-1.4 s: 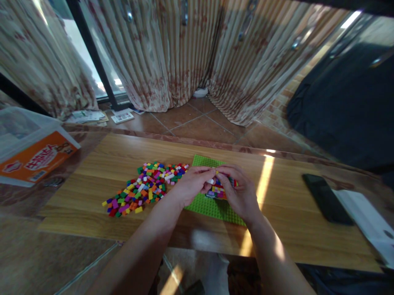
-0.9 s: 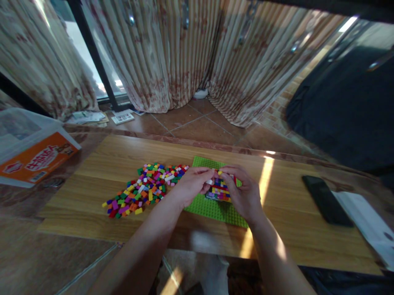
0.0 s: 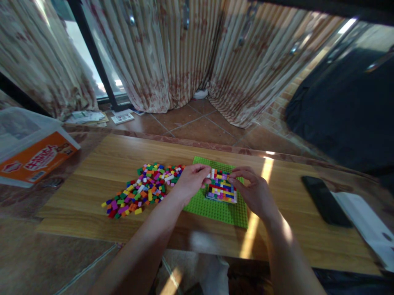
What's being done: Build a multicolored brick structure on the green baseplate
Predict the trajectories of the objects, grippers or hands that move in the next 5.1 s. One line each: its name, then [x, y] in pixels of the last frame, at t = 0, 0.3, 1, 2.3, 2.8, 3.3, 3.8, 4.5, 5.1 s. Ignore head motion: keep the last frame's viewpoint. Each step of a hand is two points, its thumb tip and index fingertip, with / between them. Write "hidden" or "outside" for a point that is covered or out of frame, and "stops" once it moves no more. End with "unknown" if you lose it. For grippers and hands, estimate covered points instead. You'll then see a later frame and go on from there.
small dark green brick: hidden hidden hidden [215, 176] [228, 171] [234, 173] [230, 174] [228, 174] hidden
small white brick: [209, 176] [209, 176] hidden hidden [217, 177] stops
left hand: [211, 170]/[214, 172] [212, 170]/[216, 173] [213, 173]/[215, 170] [217, 182]/[221, 166] [219, 182]/[220, 169] [217, 180]/[218, 170] stops
right hand: [230, 178]/[229, 179] [228, 177]/[230, 175] [228, 177]/[228, 176] [219, 178]/[214, 178] [231, 171]/[228, 170] [237, 173]/[232, 173] [233, 174]/[229, 175] [231, 175]/[227, 175] [238, 169]/[232, 169]

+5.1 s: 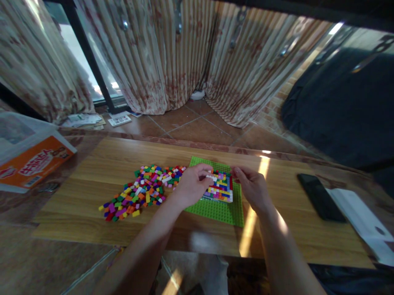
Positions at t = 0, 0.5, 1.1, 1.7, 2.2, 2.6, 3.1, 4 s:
small white brick: [212, 177] [212, 177] [213, 175] [222, 171] [233, 175] stops
left hand: [212, 181]/[215, 172] [212, 181]/[215, 172] [211, 177]/[215, 169] [213, 177]/[216, 166] [208, 174]/[210, 167] [208, 174]/[211, 167] [207, 174]/[210, 167] [208, 179]/[210, 177]
right hand: [234, 169]/[228, 169] [228, 172]/[225, 179] [235, 169]/[231, 171] [228, 174]/[224, 173] [234, 178]/[232, 173] [229, 182]/[230, 175] [228, 183]/[228, 176] [224, 181]/[223, 178]

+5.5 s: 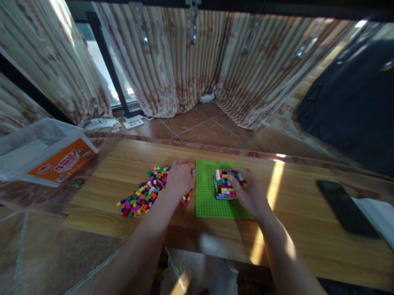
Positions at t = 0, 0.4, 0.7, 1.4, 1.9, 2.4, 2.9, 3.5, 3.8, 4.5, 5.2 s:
left hand: [193, 171]/[193, 173] [186, 171]/[189, 175] [202, 167]/[203, 170] [230, 176]/[235, 177] [230, 175]/[231, 173] [232, 175]/[232, 174] [205, 166]/[209, 166] [187, 179]/[191, 180] stops
right hand: [230, 176]/[231, 169] [225, 178]/[225, 171] [238, 171]/[231, 168] [246, 167]/[234, 168] [235, 172]/[232, 169] stops

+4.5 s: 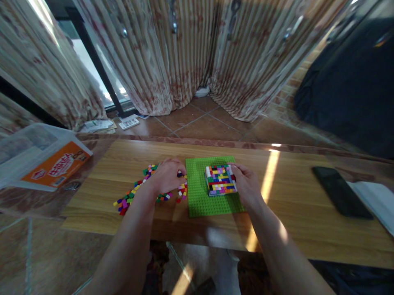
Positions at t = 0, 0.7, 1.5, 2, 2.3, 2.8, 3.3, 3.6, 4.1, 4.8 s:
left hand: [184, 179]/[185, 179] [184, 177]/[186, 177] [225, 170]/[225, 170] [223, 169]/[223, 171] [222, 169]/[223, 167] [221, 173]/[225, 167] [219, 173]/[225, 167] [219, 174]/[229, 165] [194, 169]/[199, 166] [177, 179]/[184, 180]
right hand: [231, 165]/[226, 166] [231, 165]/[226, 166] [229, 166]/[223, 165] [227, 166]/[222, 166] [227, 166]/[221, 166] [223, 168]/[221, 164] [223, 168]/[220, 165] [226, 169]/[223, 165] stops

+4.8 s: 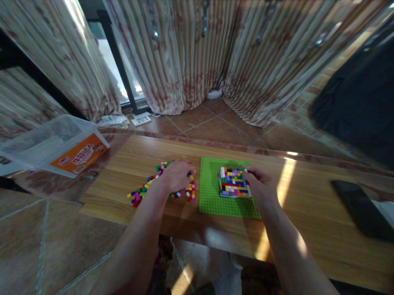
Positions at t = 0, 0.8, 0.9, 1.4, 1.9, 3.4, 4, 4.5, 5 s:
left hand: [188, 178]/[194, 179] [228, 170]/[232, 170] [235, 171]/[239, 170] [243, 174]/[246, 175] [240, 173]/[241, 172] [194, 156]/[199, 154] [191, 171]/[195, 172] [218, 171]/[222, 171] [222, 168]/[223, 167]
right hand: [242, 172]/[241, 169] [250, 166]/[243, 168] [250, 167]/[244, 168] [249, 167]/[243, 167] [243, 170]/[242, 166] stops

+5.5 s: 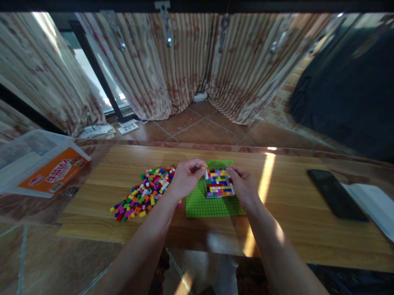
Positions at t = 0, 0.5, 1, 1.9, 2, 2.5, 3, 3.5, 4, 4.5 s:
small yellow brick: [203, 169] [210, 168] [213, 172] [217, 174] [220, 172] hidden hidden hidden hidden hidden
left hand: [206, 172]/[208, 171] [208, 173]/[212, 166] [212, 172]/[214, 164] [204, 168]/[206, 162] [201, 167]/[203, 161] [201, 173]/[205, 169] [203, 175]/[207, 171] stops
right hand: [227, 168]/[223, 170] [215, 174]/[212, 168] [215, 173]/[212, 172] [219, 171]/[220, 169] [219, 172]/[220, 169] [211, 179]/[205, 177] [210, 178]/[205, 176] [211, 179]/[206, 175] [212, 178]/[208, 180] [213, 179]/[210, 181]

